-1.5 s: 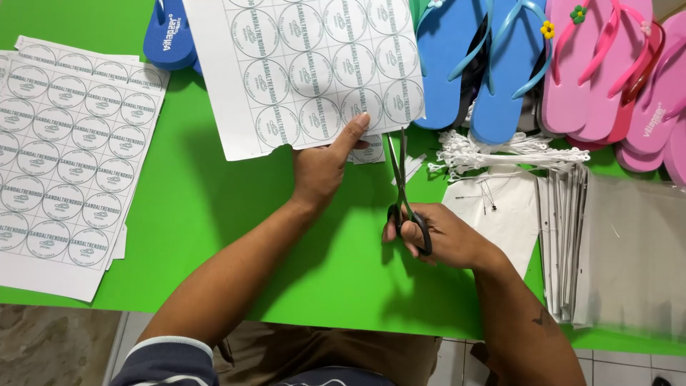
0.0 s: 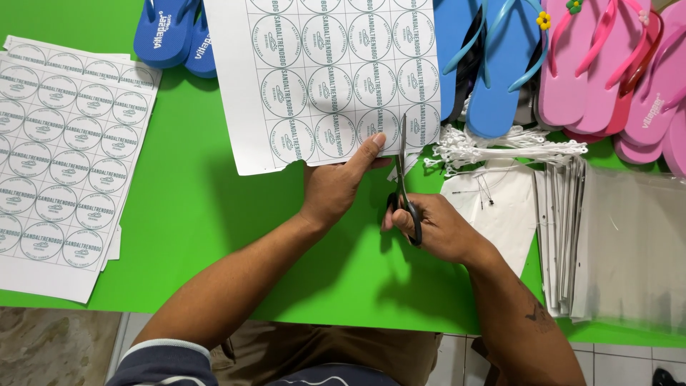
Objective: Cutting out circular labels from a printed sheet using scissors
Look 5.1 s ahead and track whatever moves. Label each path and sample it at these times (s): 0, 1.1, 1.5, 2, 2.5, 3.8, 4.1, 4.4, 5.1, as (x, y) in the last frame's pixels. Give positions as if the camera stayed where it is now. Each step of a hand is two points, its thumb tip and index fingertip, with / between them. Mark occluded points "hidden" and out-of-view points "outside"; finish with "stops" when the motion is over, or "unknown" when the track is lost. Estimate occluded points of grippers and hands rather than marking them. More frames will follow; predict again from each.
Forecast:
left hand: (389, 150)/(368, 135) (374, 147)/(366, 132) (374, 147)/(363, 131) (374, 146)/(362, 131) (373, 145)/(361, 132) (376, 151)/(361, 135) (379, 148)/(359, 129) (382, 155)/(367, 136) (385, 149)/(369, 128)

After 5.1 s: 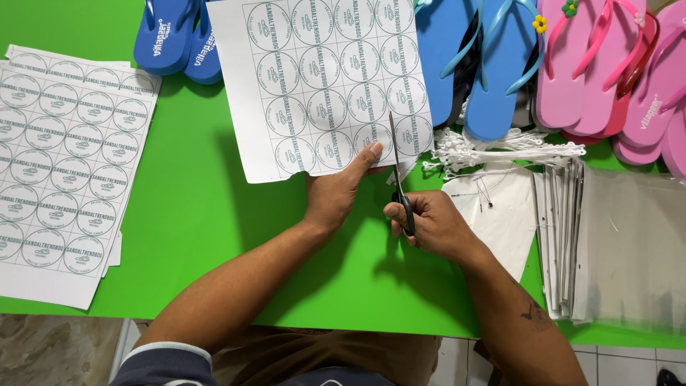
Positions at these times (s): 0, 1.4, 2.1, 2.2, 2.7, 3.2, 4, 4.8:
black-handled scissors: (399, 181) (404, 176) (410, 174) (410, 174) (410, 174) (415, 171) (422, 168) (422, 166)
printed label sheet with notched edge: (324, 86) (335, 94) (345, 98) (345, 97) (345, 98) (351, 101) (360, 104) (358, 104)
left hand: (384, 154)/(367, 133) (388, 161)/(375, 144) (393, 168)/(380, 150) (397, 170)/(380, 152) (394, 170)/(377, 150) (387, 169)/(374, 151) (397, 179)/(380, 162) (399, 181)/(375, 154)
right hand: (384, 201)/(394, 230) (390, 197)/(396, 225) (395, 193)/(399, 222) (395, 194)/(399, 222) (395, 193)/(399, 223) (398, 190)/(402, 221) (403, 187)/(406, 218) (405, 186)/(407, 217)

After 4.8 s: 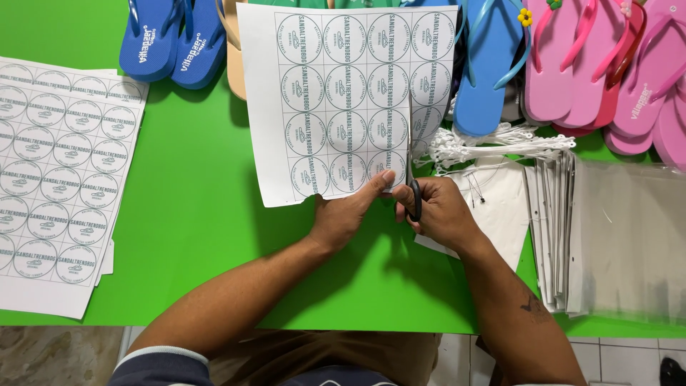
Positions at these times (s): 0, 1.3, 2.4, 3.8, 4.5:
black-handled scissors: (411, 164) (418, 159) (428, 152) (439, 147) (439, 146)
printed label sheet with notched edge: (345, 104) (351, 108) (364, 115) (375, 124) (375, 124)
left hand: (389, 179)/(364, 153) (400, 182)/(384, 172) (415, 189)/(392, 173) (421, 183)/(404, 176) (415, 181)/(401, 178)
right hand: (394, 184)/(398, 216) (401, 181)/(407, 212) (407, 172)/(420, 209) (420, 168)/(431, 202) (418, 167)/(429, 202)

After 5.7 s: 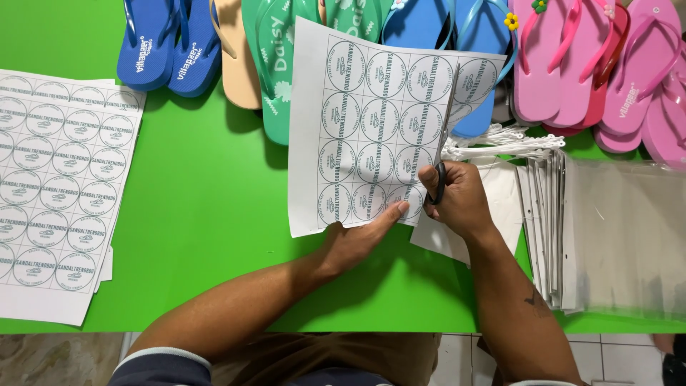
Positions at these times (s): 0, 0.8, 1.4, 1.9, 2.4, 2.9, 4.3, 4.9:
black-handled scissors: (442, 142) (446, 139) (453, 135) (448, 136) (469, 137) (541, 134) (499, 131) (479, 158)
printed label sheet with notched edge: (375, 134) (377, 135) (382, 134) (284, 111) (182, 154) stops
strip of four circular labels: hidden hidden hidden (439, 121) (439, 121) (439, 121) (440, 132) (409, 163)
left hand: (404, 187)/(395, 190) (399, 187)/(392, 193) (395, 189)/(390, 196) (347, 162)/(355, 169) (314, 147)/(346, 180) (341, 128)/(308, 110) (412, 194)/(396, 164) (407, 172)/(404, 168)
right hand: (421, 162)/(432, 200) (426, 157)/(434, 194) (434, 152)/(439, 191) (428, 151)/(420, 184) (450, 141)/(433, 172) (518, 132)/(476, 142) (447, 142)/(472, 145) (423, 164)/(458, 153)

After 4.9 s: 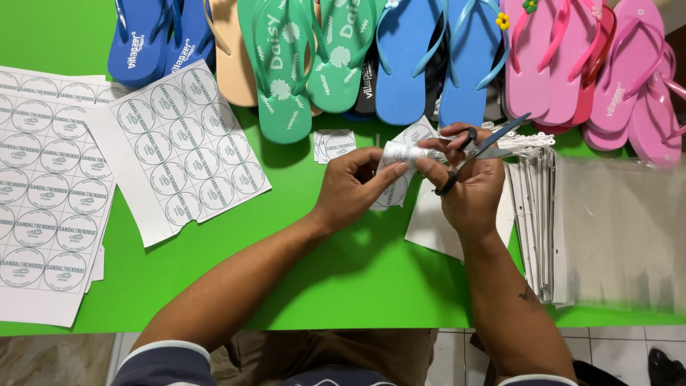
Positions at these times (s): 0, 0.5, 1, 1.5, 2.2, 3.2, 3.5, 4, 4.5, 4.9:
black-handled scissors: (474, 153) (470, 172) (473, 167) (411, 162) (379, 191) (378, 189) (378, 188) (398, 173) (462, 163) (449, 147)
strip of four circular labels: (405, 159) (329, 140) (342, 168) (301, 152) (304, 157) (303, 155) (302, 154) (304, 154) (335, 166) (313, 147)
left hand: (403, 167)/(400, 163) (371, 151)/(358, 151) (390, 177)/(382, 178) (351, 144)/(353, 149) (353, 153)/(346, 138) (357, 149)/(345, 132) (356, 148)/(344, 131) (357, 150)/(345, 134) (381, 172)/(372, 176) (341, 144)/(348, 152)
right hand: (420, 159)/(453, 149) (397, 178)/(429, 155) (403, 184)/(429, 157) (403, 183)/(386, 197) (363, 222)/(367, 227) (361, 215)/(374, 229) (361, 214)/(374, 232) (374, 197)/(379, 212) (401, 175)/(421, 177) (452, 169)/(409, 178)

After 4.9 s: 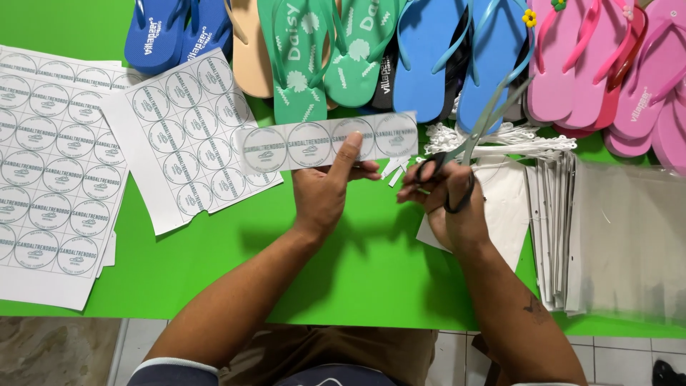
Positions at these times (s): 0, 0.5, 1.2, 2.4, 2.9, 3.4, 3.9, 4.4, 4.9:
black-handled scissors: (467, 148) (384, 199) (385, 189) (384, 188) (383, 186) (382, 186) (384, 186) (378, 196) (460, 166)
strip of four circular labels: (328, 143) (317, 137) (336, 150) (332, 151) (331, 151) (328, 149) (331, 155) (319, 157) (309, 147)
left hand: (356, 141)/(363, 149) (345, 140)/(336, 129) (362, 145)/(348, 127) (359, 144)/(346, 126) (363, 145)/(352, 129) (361, 145)/(352, 131) (366, 160)/(360, 147) (369, 154)/(353, 135) (353, 141)/(330, 123)
right hand: (469, 171)/(423, 179) (375, 231)/(375, 236) (373, 217)/(380, 233) (371, 216)/(381, 234) (370, 215)/(383, 233) (367, 214)/(383, 235) (368, 215)/(383, 235) (362, 223)/(384, 242) (406, 179)/(411, 159)

